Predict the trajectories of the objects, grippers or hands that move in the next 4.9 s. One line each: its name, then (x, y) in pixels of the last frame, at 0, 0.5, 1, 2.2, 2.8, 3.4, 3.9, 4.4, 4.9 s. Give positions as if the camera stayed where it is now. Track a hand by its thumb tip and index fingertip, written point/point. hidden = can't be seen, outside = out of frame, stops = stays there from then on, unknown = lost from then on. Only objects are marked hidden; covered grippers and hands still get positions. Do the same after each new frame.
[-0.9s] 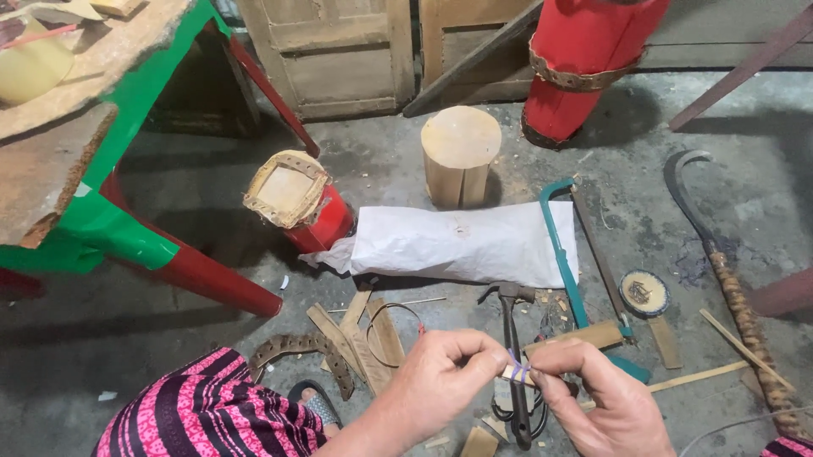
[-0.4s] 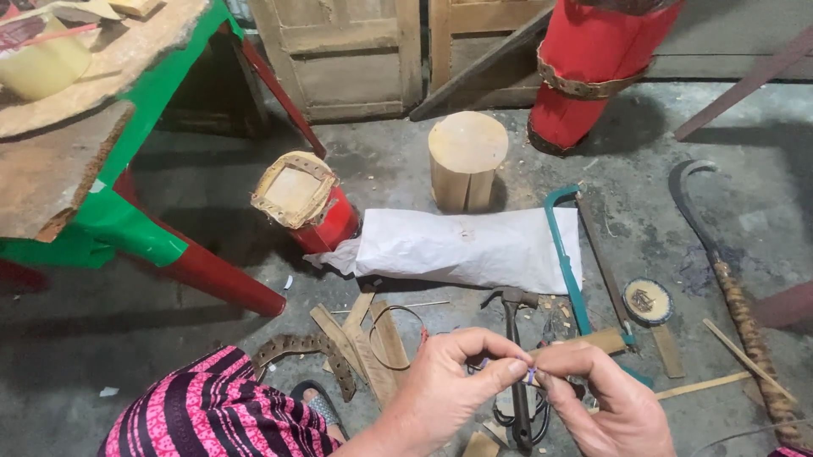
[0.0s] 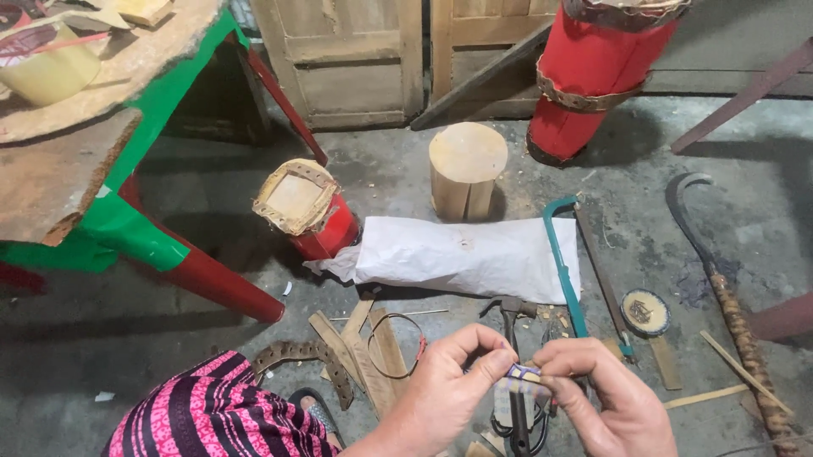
bamboo ring wrapped with purple string: (526, 378) (532, 387) (538, 399) (538, 404) (535, 400) (528, 394) (522, 388) (529, 386) (529, 366)
left hand: (506, 360)/(511, 363) (529, 388)/(520, 389) (531, 403)/(520, 403) (525, 382)/(521, 394) (525, 386)/(519, 389) (522, 381)/(520, 379) (512, 367)/(513, 383) (526, 377)/(525, 384) (531, 371)/(531, 380)
right hand: (553, 387)/(548, 386) (550, 392)/(548, 381) (551, 396)/(541, 377) (558, 398)/(538, 379) (548, 398)/(538, 383) (545, 387)/(545, 377) (537, 394)/(531, 378) (543, 389)/(540, 377) (549, 390)/(554, 385)

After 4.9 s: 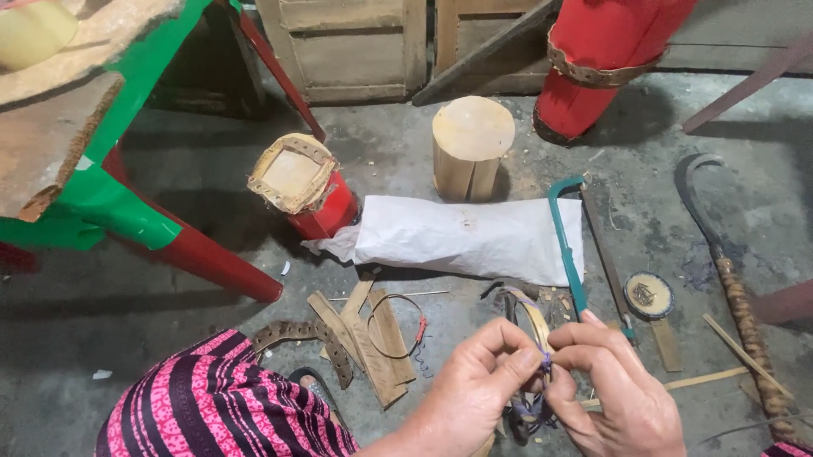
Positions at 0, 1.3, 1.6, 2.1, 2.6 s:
bamboo ring wrapped with purple string: (531, 352) (548, 336) (565, 328) (515, 301) (541, 297)
left hand: (534, 356)/(533, 365) (524, 351)/(545, 369) (542, 380)/(563, 393) (495, 320)/(518, 307) (530, 335)/(553, 319)
right hand: (552, 376)/(556, 371) (565, 341)/(534, 329) (567, 344)/(542, 337) (553, 366)/(548, 342) (536, 369)/(531, 334)

